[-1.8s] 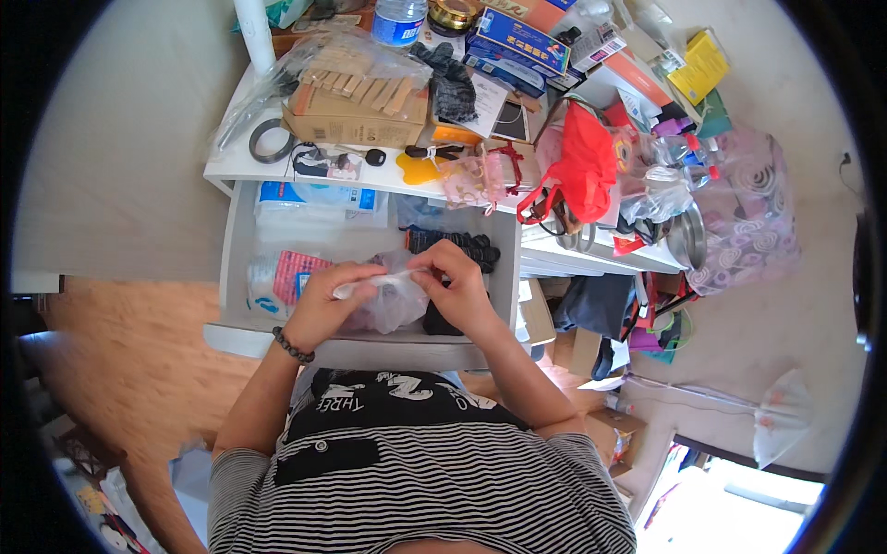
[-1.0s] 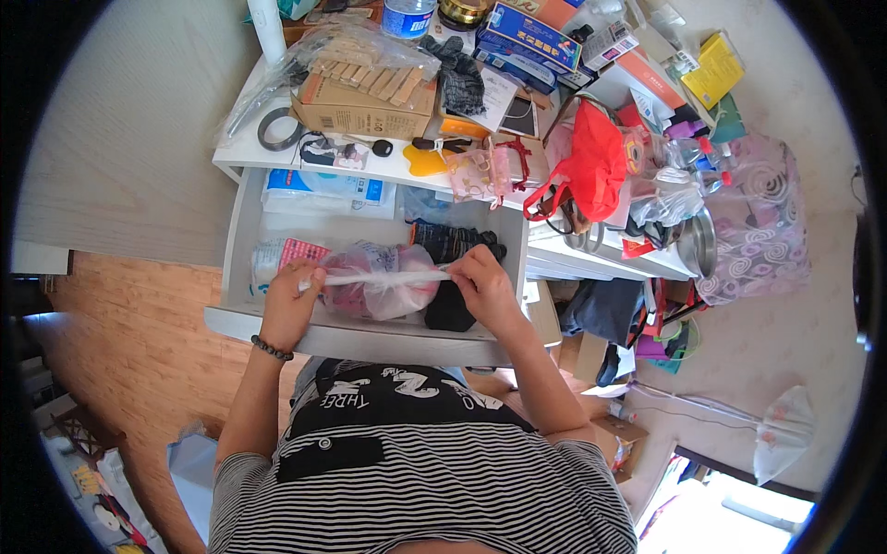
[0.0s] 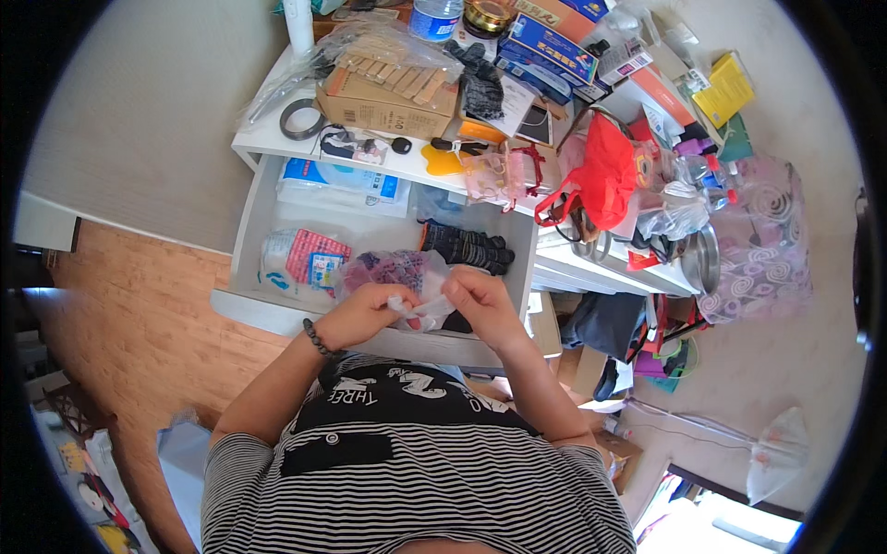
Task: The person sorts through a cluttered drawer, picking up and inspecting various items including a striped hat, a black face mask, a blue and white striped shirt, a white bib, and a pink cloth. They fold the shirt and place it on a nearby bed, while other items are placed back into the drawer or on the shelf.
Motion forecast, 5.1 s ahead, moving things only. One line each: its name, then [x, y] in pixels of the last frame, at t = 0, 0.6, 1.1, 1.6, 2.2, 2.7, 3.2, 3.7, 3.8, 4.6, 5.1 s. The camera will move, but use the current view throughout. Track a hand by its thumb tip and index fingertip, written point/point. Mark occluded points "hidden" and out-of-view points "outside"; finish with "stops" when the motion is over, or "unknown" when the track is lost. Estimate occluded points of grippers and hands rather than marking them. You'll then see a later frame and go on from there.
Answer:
translucent plastic bag of small items: [395, 280] [417, 275] [468, 297] [503, 222] [501, 219] [433, 176] stops
small pink mesh pouch: [493, 176] [493, 176] [493, 176] [493, 176] [493, 182] [415, 214] [407, 260] [387, 287] [387, 288] [384, 257] [380, 254]
left hand: [409, 311]/[418, 313] [398, 304]/[407, 294] [397, 294]/[412, 271] [440, 234]/[452, 223] [461, 203]/[461, 203] [395, 219]/[400, 213] [386, 252]/[386, 235] [385, 277]/[381, 280] [385, 279]/[380, 280] [374, 255]/[379, 250] [374, 249]/[374, 245]
right hand: [444, 290]/[443, 293] [418, 305]/[409, 298] [442, 304]/[442, 282] [477, 245]/[472, 232] [456, 243]/[466, 207] [476, 262]/[485, 227] [412, 260]/[416, 260] [396, 283]/[397, 278] [396, 284]/[399, 280] [423, 200]/[426, 177] [403, 186]/[409, 153]

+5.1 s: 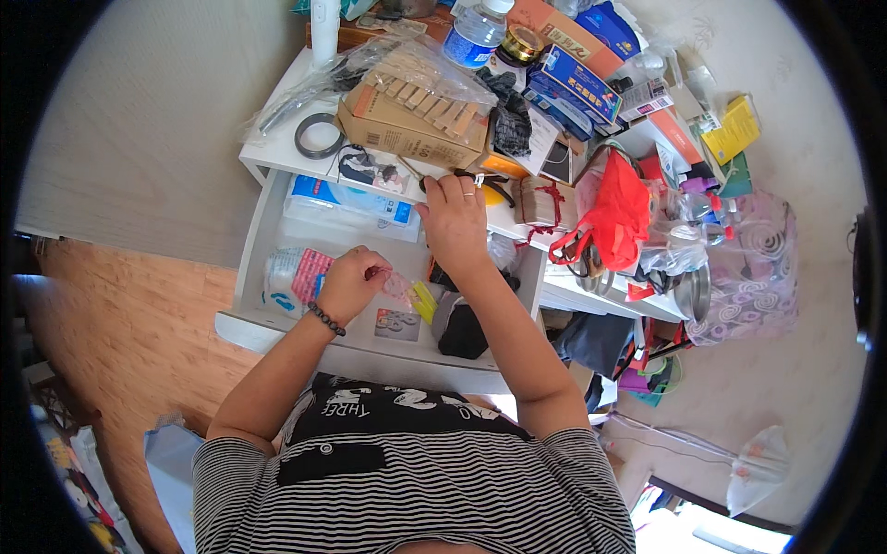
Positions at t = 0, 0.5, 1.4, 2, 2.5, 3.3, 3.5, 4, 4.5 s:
small pink mesh pouch: [395, 285] [396, 279] [395, 286] [406, 281] [402, 281] [397, 301] [398, 310] [406, 331] [399, 328]
small round black object: [427, 183] [429, 194] [411, 244] [399, 278] [389, 281] [375, 286] [381, 295] hidden hidden
dark strap bundle with white tie: [482, 180] [482, 180] [482, 180] [482, 180] [482, 180] [476, 177] [454, 243] [425, 290] [463, 225]
left hand: [384, 274]/[384, 270] [384, 271]/[383, 267] [394, 274]/[391, 273] [396, 271]/[394, 269] [398, 278]/[398, 255] [388, 300]/[383, 294] [388, 308]/[385, 302] [394, 329]/[392, 323] [400, 338]/[404, 324]
right hand: [419, 214]/[428, 180] [427, 212]/[435, 191] [399, 292]/[406, 280] [405, 288]/[410, 268] [407, 287]/[403, 287] [491, 194]/[494, 184] [462, 251]/[469, 238] [437, 296]/[441, 285] [470, 236]/[481, 203]

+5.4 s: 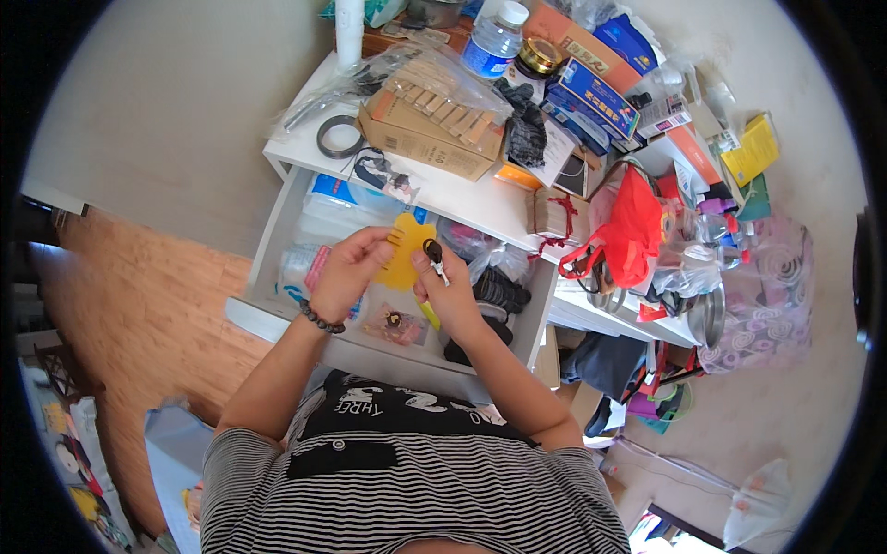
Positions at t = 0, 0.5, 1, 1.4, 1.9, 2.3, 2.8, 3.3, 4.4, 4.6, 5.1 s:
small pink mesh pouch: [394, 325] [394, 325] [394, 325] [394, 325] [394, 325] [394, 325] [412, 333] [395, 323] [400, 333] [388, 318] [388, 318]
dark strap bundle with white tie: [437, 260] [425, 273] [412, 277] [440, 285] [331, 166] [449, 296] [465, 354] [428, 354] [415, 329] [396, 333] [384, 315]
yellow plastic scraper: [405, 252] [397, 256] [341, 214] [326, 136] [297, 134] [336, 146] [346, 140] stops
dark roll of tape: [341, 137] [341, 137] [341, 137] [341, 136] [340, 136] [434, 250] [446, 328] [420, 332] [412, 308] [387, 315] [387, 317]
left hand: [389, 246]/[395, 244] [379, 259]/[377, 255] [326, 230]/[335, 207] [306, 147]/[318, 133] [280, 145]/[288, 131] [314, 147]/[330, 138] [412, 342]/[399, 321] [394, 321]/[399, 316] [392, 341]/[374, 333] [379, 316]/[364, 310] [390, 282]/[391, 276]
right hand: [413, 253]/[414, 263] [405, 271]/[415, 266] [410, 275]/[396, 236] [438, 283]/[429, 248] [354, 167]/[348, 153] [456, 292]/[444, 272] [474, 350]/[459, 339] [442, 352]/[433, 346] [432, 331]/[423, 323] [411, 334]/[397, 322] [442, 295]/[447, 262]

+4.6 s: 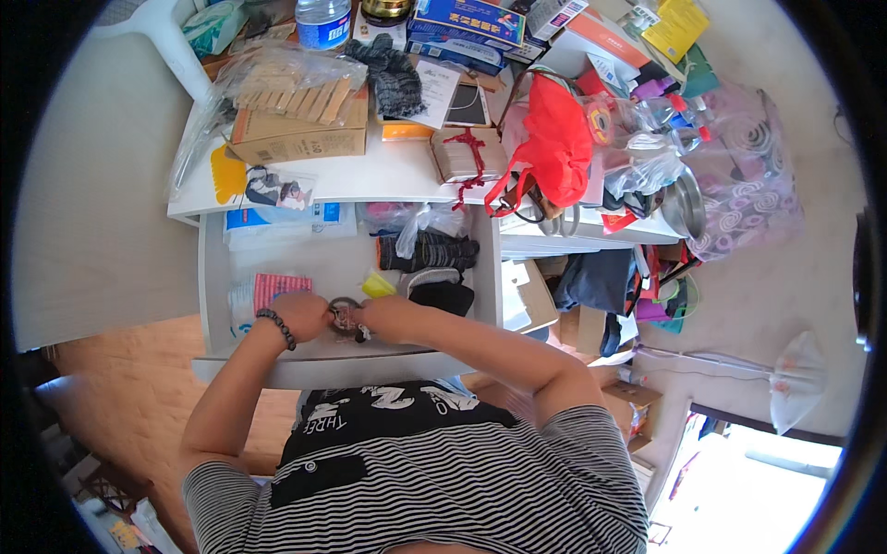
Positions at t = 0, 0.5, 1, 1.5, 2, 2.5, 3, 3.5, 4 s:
dark strap bundle with white tie: [356, 331] [327, 322] stops
playing card stack tied with red string: [467, 154] [467, 154] [457, 168] [353, 292] [355, 300] [271, 259] [237, 267] stops
red fabric bag: [554, 143] [554, 143] [554, 143] [554, 143] [554, 143] [554, 143] [554, 143] [548, 121] [567, 118]
left hand: [333, 321]/[320, 319] [329, 284]/[329, 279] [345, 289]/[346, 282] [340, 274]/[355, 266] [350, 288]/[346, 279] [314, 337]/[306, 285] [307, 325]/[300, 287] [297, 309]/[296, 281] [292, 286]/[292, 264]
right hand: [374, 325]/[357, 318] [377, 281]/[367, 246] [461, 200]/[477, 143] [357, 328]/[366, 260] [370, 329]/[376, 279] [291, 283]/[283, 235] [258, 284]/[248, 249] [527, 158]/[560, 112] [600, 101]/[602, 82]

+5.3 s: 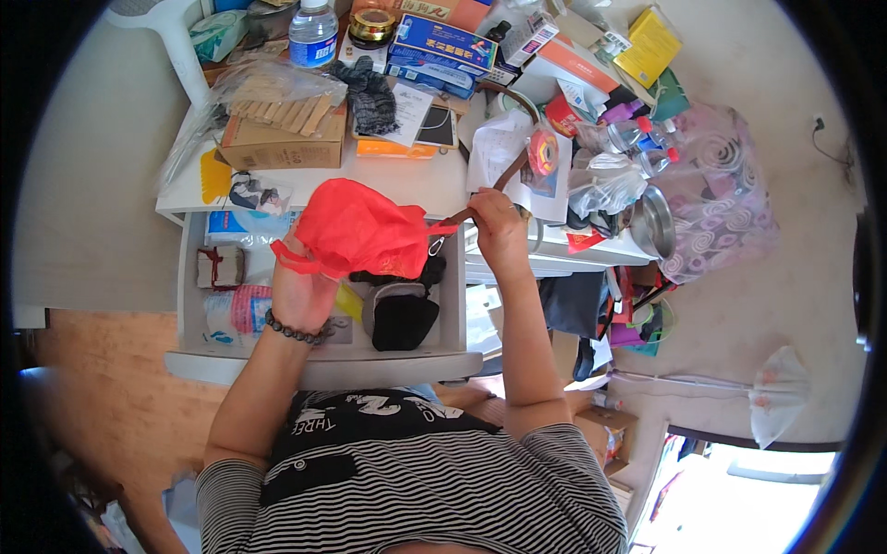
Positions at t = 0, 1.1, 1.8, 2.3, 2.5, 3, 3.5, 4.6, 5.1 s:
red fabric bag: [360, 231] [392, 268] [371, 291] [357, 298] [358, 291] [359, 300] [356, 310] [334, 299] [294, 317]
left hand: [303, 218]/[326, 199] [379, 258]/[384, 244] [329, 300]/[324, 289] [323, 312]/[316, 310] [331, 311]/[323, 311] [330, 292]/[323, 293] [317, 309]/[322, 296] [298, 311]/[290, 292] [290, 327]/[288, 305]
right hand: [478, 213]/[474, 205] [482, 216]/[483, 208] [419, 307]/[431, 303] [406, 336]/[408, 306] [370, 330]/[362, 318] [359, 302]/[354, 296] [374, 293]/[364, 283] [334, 293]/[329, 271] [324, 332]/[311, 296]

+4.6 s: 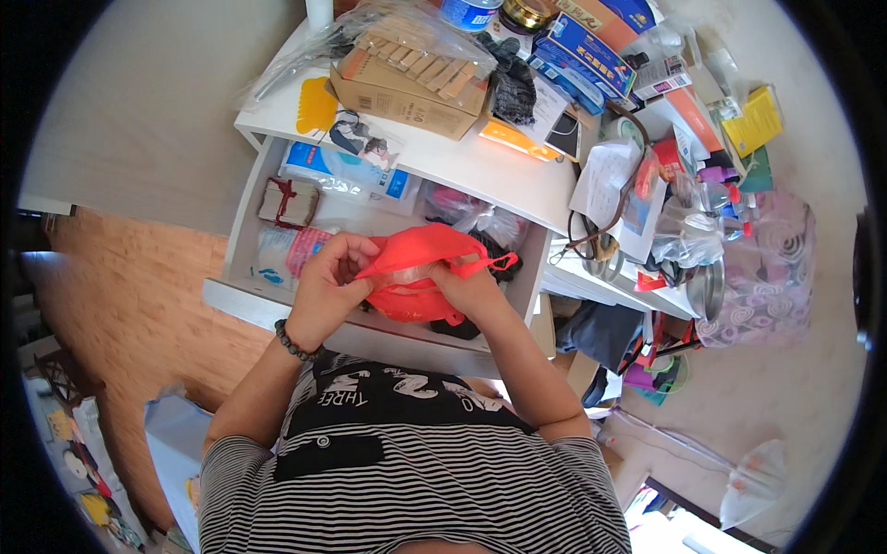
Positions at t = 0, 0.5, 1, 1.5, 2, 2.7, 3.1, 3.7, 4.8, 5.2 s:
translucent plastic bag of small items: [475, 216] [475, 216] [475, 216] [475, 216] [475, 216] [475, 216] [488, 221] [430, 207] [444, 208] [444, 209]
playing card stack tied with red string: [288, 202] [288, 202] [299, 206] [234, 194] [228, 215] [304, 222] [397, 232] [394, 253] [505, 227] [517, 227]
red fabric bag: [420, 273] [378, 281] [397, 240] [326, 203] [311, 221] [309, 229] [295, 227] stops
left hand: [380, 275]/[376, 253] [370, 291]/[374, 267] [287, 209]/[301, 181] [240, 228]/[219, 179] [232, 252]/[208, 199] [291, 259]/[285, 200] [395, 244]/[376, 207] [393, 258]/[377, 226] [525, 218]/[506, 203] [456, 237]/[481, 206]
right hand: [418, 266]/[417, 241] [396, 302]/[394, 262] [429, 245]/[430, 224] [353, 218]/[344, 186] [298, 254]/[287, 221] [334, 298]/[320, 267] [438, 227]/[432, 197] [434, 217]/[450, 207] [495, 272]/[518, 247] [493, 293]/[506, 269]

